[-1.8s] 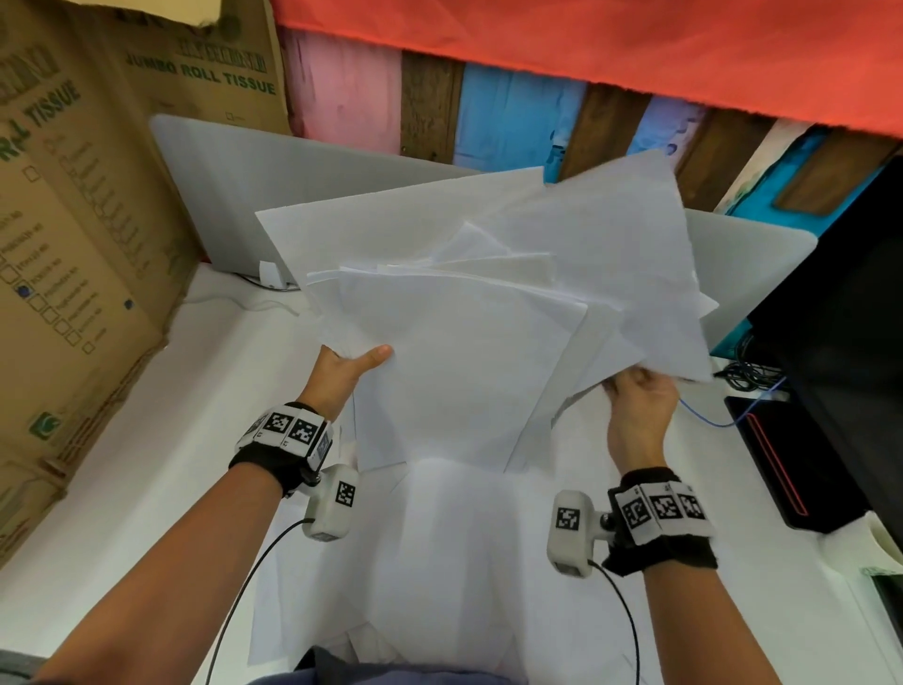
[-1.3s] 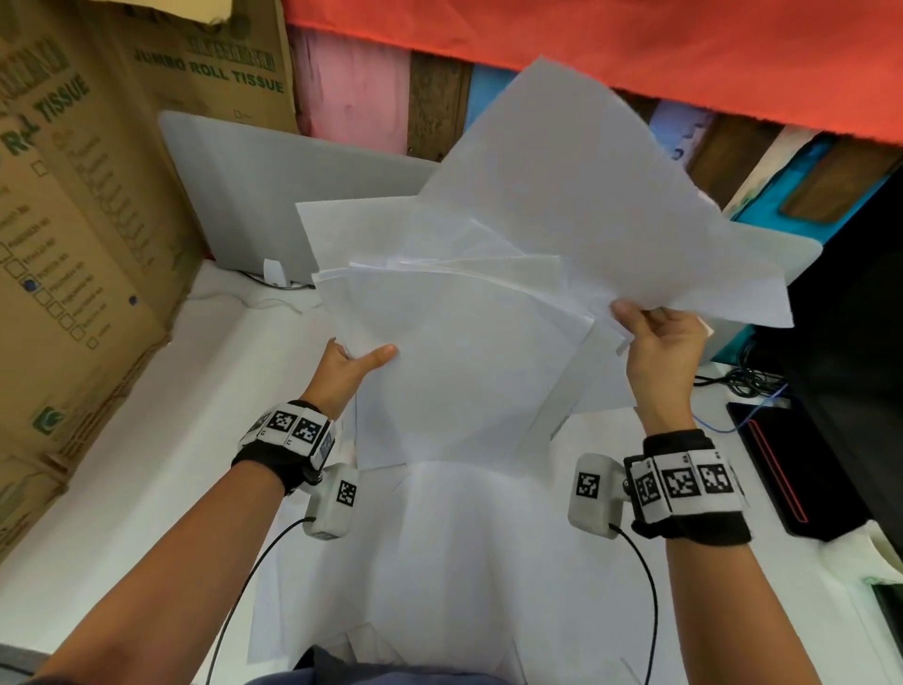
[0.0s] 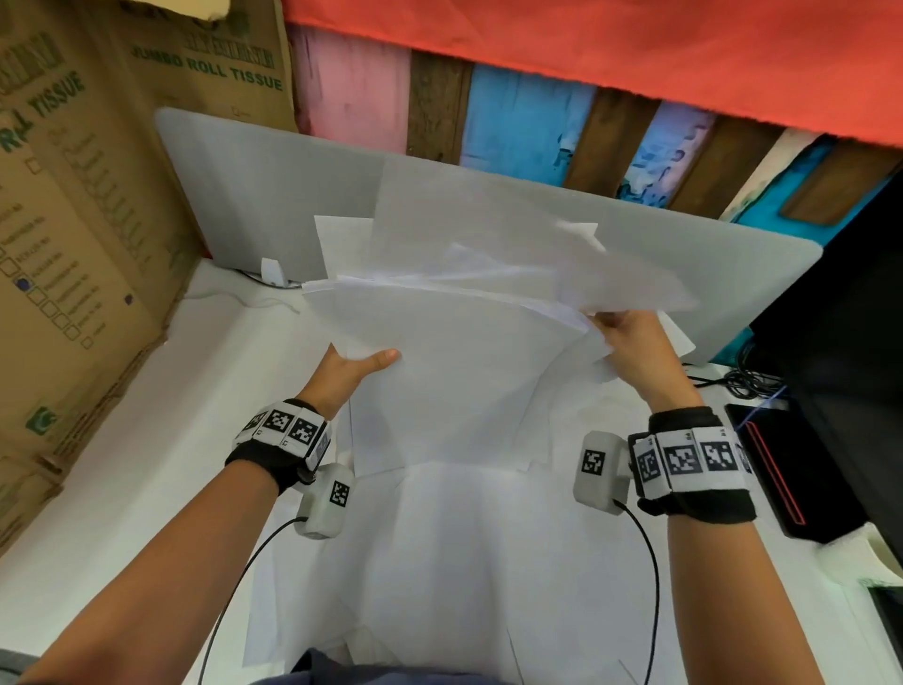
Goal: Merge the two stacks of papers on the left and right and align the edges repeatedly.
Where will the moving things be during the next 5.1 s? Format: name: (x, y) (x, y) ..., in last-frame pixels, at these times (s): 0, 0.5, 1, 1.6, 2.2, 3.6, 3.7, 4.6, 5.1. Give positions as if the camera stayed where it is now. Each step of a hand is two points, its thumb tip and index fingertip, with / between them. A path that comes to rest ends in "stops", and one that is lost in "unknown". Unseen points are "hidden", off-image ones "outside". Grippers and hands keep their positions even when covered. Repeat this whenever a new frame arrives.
stack of white paper: (466, 325) (472, 316) (467, 318) (466, 312) (466, 317) (475, 326) (474, 332) (494, 337) (498, 330)
left hand: (394, 349)/(387, 322) (394, 347)/(386, 315) (395, 351)/(389, 316) (389, 342)/(381, 312) (400, 355)/(394, 320) (400, 292)/(372, 255) (403, 309)/(379, 277) (441, 332)/(415, 299) (429, 319)/(425, 299)
right hand: (569, 314)/(566, 336) (623, 320)/(630, 301) (597, 337)/(589, 338) (541, 399)/(546, 394) (555, 348)/(554, 323) (531, 346)/(547, 309) (513, 363)/(537, 322) (539, 357)/(560, 337) (543, 353)/(555, 333)

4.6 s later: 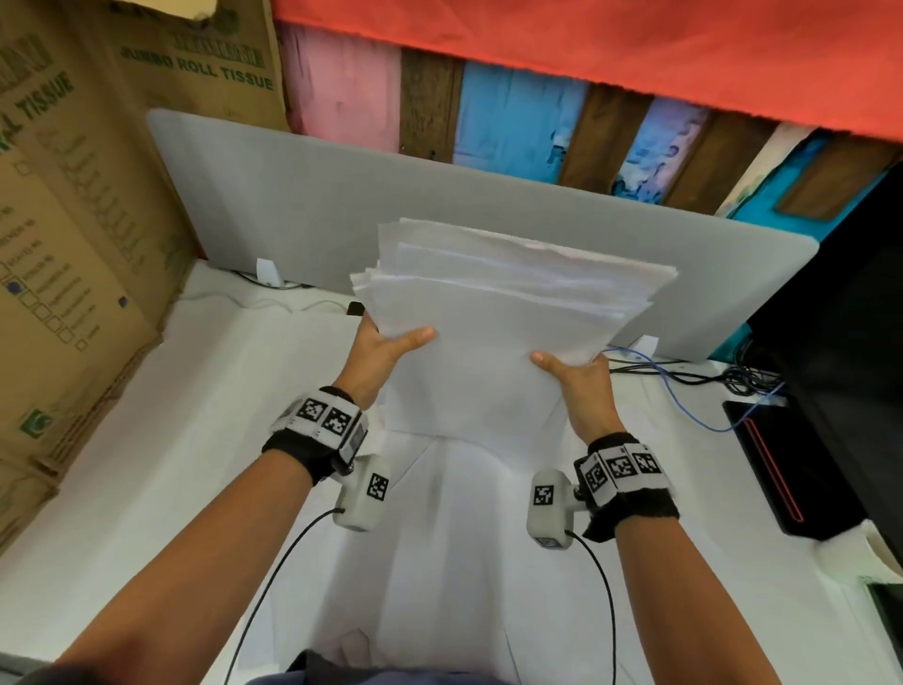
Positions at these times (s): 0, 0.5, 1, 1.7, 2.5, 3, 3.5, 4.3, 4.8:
stack of white paper: (487, 336) (491, 329) (487, 306) (493, 321) (476, 363) (482, 357) (485, 358) (473, 351) (469, 346)
left hand: (433, 332)/(408, 299) (422, 319)/(417, 298) (425, 322)/(407, 297) (421, 330)/(404, 294) (442, 335)/(430, 296) (425, 323)/(423, 303) (435, 309)/(423, 272) (393, 330)/(390, 312) (404, 327)/(402, 313)
right hand: (533, 356)/(553, 335) (537, 351)/(549, 332) (522, 350)/(548, 335) (538, 347)/(560, 326) (427, 310)/(448, 238) (565, 314)/(581, 288) (555, 304)/(564, 271) (532, 371)/(535, 357) (514, 360)/(533, 344)

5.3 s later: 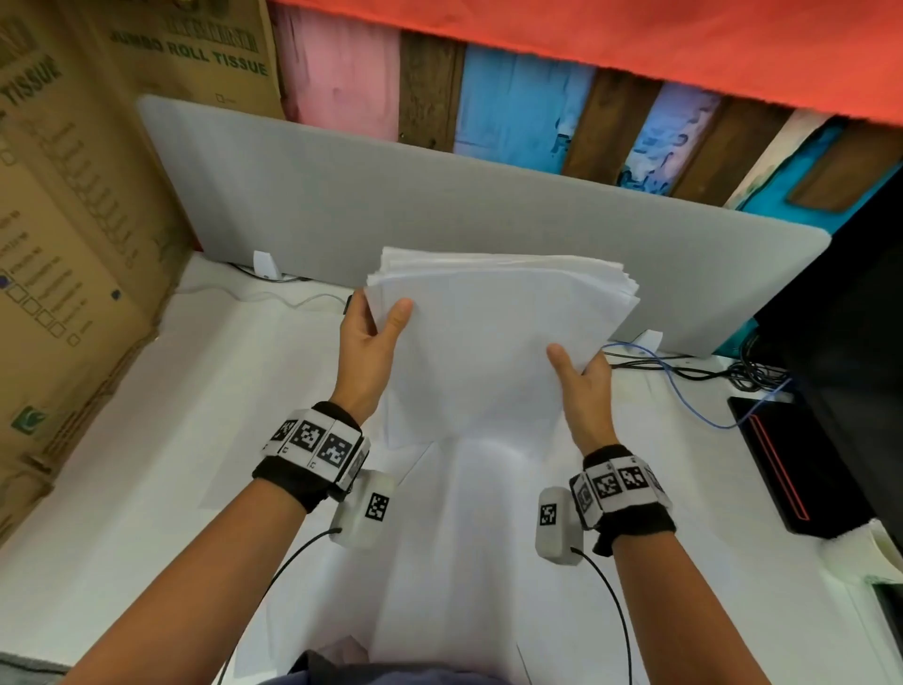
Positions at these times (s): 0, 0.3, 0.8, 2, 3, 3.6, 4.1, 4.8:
stack of white paper: (487, 343) (492, 350) (493, 354) (487, 344) (467, 346) (473, 349) (473, 337) (475, 346)
left hand: (402, 297)/(394, 279) (405, 246)/(402, 246) (407, 239)/(400, 240) (402, 327)/(402, 301) (400, 331)/(403, 320) (404, 330)/(410, 323) (399, 304)/(398, 288) (386, 235)/(376, 235)
right hand: (552, 342)/(562, 323) (577, 288)/(586, 287) (616, 286)/(589, 284) (564, 361)/(566, 350) (533, 443)/(536, 443) (522, 440)/(532, 397) (534, 343)/(547, 319) (579, 269)/(572, 284)

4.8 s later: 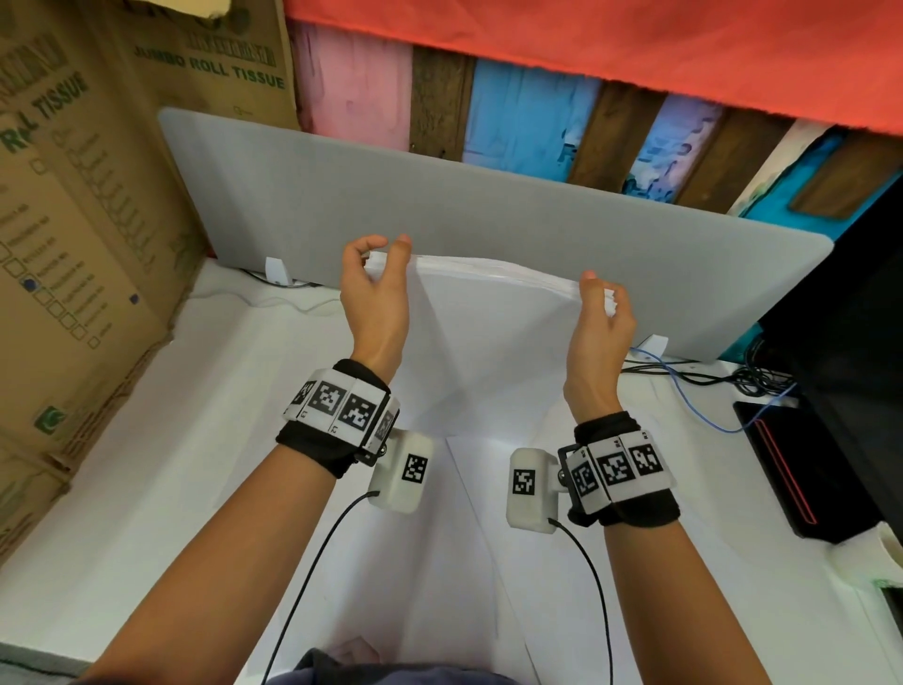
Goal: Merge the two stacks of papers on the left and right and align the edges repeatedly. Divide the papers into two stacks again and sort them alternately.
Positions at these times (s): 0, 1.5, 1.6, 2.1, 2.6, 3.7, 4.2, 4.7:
stack of white paper: (487, 347) (483, 369) (487, 379) (488, 390) (531, 290) (521, 359) (579, 340) (553, 341)
bunch of loose white sheets: (449, 501) (449, 501) (449, 501) (449, 501) (449, 501) (449, 501) (374, 436) (390, 419)
left hand: (401, 241)/(391, 241) (401, 323)/(383, 291) (407, 332)/(392, 301) (419, 333)/(392, 299) (432, 355)/(433, 328) (421, 388)/(422, 360) (322, 434)/(274, 402) (379, 414)/(345, 405)
right hand: (588, 273)/(581, 287) (553, 356)/(566, 332) (547, 371)/(558, 346) (541, 380)/(554, 350) (556, 351)/(575, 324) (567, 388)/(567, 376) (610, 383)/(613, 370) (580, 383)/(583, 373)

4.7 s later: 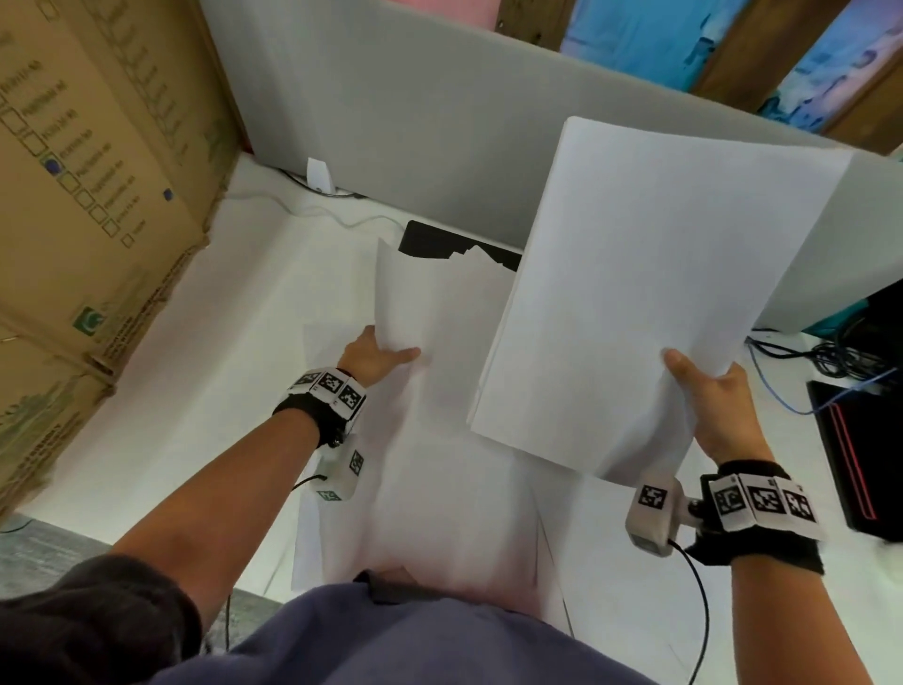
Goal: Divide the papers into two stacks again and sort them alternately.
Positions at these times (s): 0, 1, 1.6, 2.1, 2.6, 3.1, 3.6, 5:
stack of white paper: (642, 297) (629, 336) (625, 346) (624, 347) (616, 374) (638, 366) (634, 360) (605, 383)
bunch of loose white sheets: (451, 367) (470, 334) (453, 372) (467, 337) (484, 213) (466, 302) (479, 227) (443, 365)
left hand: (427, 352)/(388, 335) (409, 348)/(394, 338) (418, 405)/(402, 392) (411, 375)/(409, 359) (346, 236)/(354, 221) (368, 335)/(371, 327) (362, 225)/(371, 221) (373, 396)/(360, 373)
right hand: (667, 350)/(671, 338) (670, 376)/(669, 369) (669, 377)/(668, 368) (669, 380)/(671, 374) (669, 391)/(677, 386) (699, 390)/(705, 383) (693, 380)/(699, 373) (663, 395)/(673, 393)

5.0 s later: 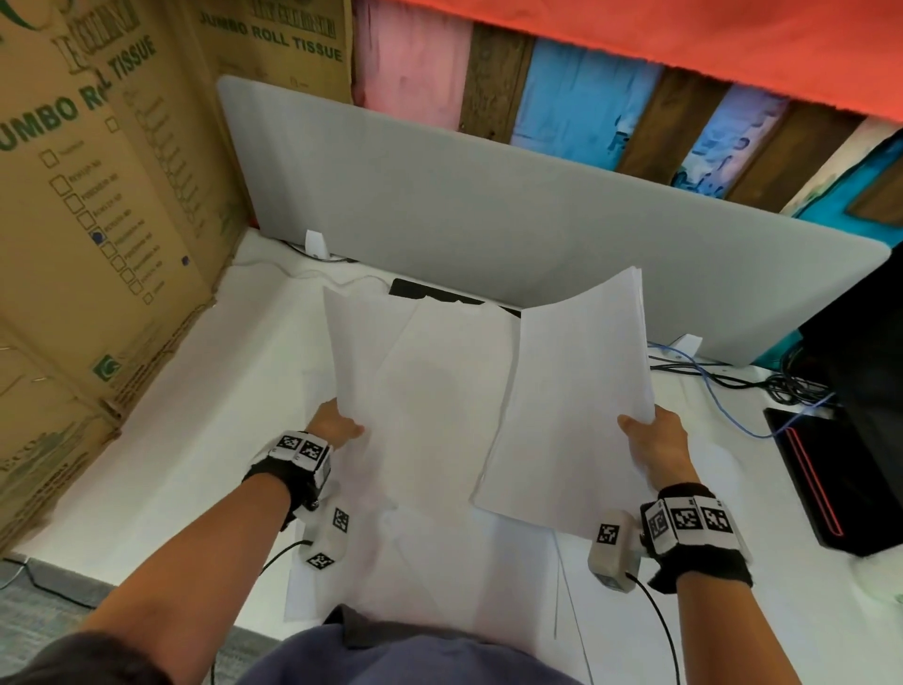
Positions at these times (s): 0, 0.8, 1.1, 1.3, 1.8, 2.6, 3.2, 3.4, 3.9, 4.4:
stack of white paper: (571, 410) (586, 413) (594, 415) (620, 407) (574, 340) (538, 324) (528, 295) (520, 289) (524, 265) (530, 270)
bunch of loose white sheets: (423, 395) (413, 241) (400, 191) (462, 237) (557, 275) (526, 288) hidden hidden hidden hidden
left hand: (361, 431)/(350, 411) (305, 250)/(301, 229) (294, 224)/(281, 206) (352, 297)/(344, 280) (449, 346)/(451, 326) (424, 364)/(417, 343) (436, 378)/(433, 363) (431, 375)/(429, 360) (433, 355)/(431, 334) (433, 353)/(433, 337)
right hand: (621, 416)/(632, 416) (638, 418)/(649, 415) (643, 412)/(653, 410) (644, 392)/(647, 392) (659, 375)/(636, 382) (649, 334)/(614, 328) (587, 377)/(583, 374) (597, 367)/(586, 363) (561, 380)/(573, 367) (596, 375)/(601, 351)

